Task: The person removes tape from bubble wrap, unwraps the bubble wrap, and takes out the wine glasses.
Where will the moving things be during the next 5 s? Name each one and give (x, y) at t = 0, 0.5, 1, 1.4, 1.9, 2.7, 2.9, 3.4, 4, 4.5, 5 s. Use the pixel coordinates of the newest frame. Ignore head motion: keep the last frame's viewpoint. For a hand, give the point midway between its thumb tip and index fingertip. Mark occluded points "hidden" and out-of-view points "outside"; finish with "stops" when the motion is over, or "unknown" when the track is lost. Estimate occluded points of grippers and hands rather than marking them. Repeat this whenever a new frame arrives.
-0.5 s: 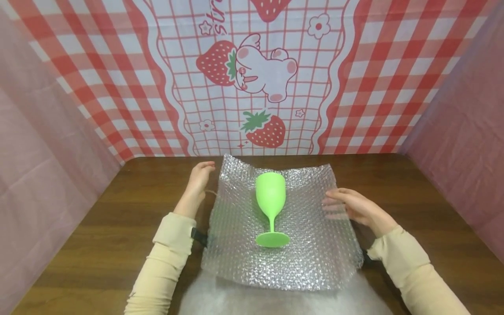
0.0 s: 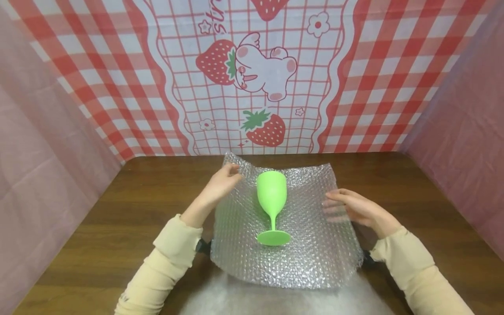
green plastic wine glass: (272, 199) (272, 199) (272, 199) (271, 200) (271, 200) (272, 199) (272, 199) (276, 197) (268, 177) (243, 165) (219, 155)
left hand: (246, 170) (263, 174) (267, 187) (270, 199) (273, 205) (279, 210) (281, 212) (280, 212) (274, 191) (259, 178) (238, 165)
right hand: (331, 194) (331, 197) (329, 200) (329, 202) stops

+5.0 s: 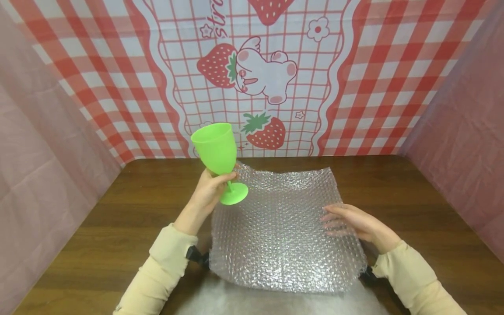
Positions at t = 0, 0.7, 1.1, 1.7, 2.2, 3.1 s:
green plastic wine glass: (220, 157) (183, 153) (182, 157) (182, 167) (184, 169) (185, 172)
left hand: (239, 168) (206, 159) (202, 162) (196, 167) (194, 168) (192, 173)

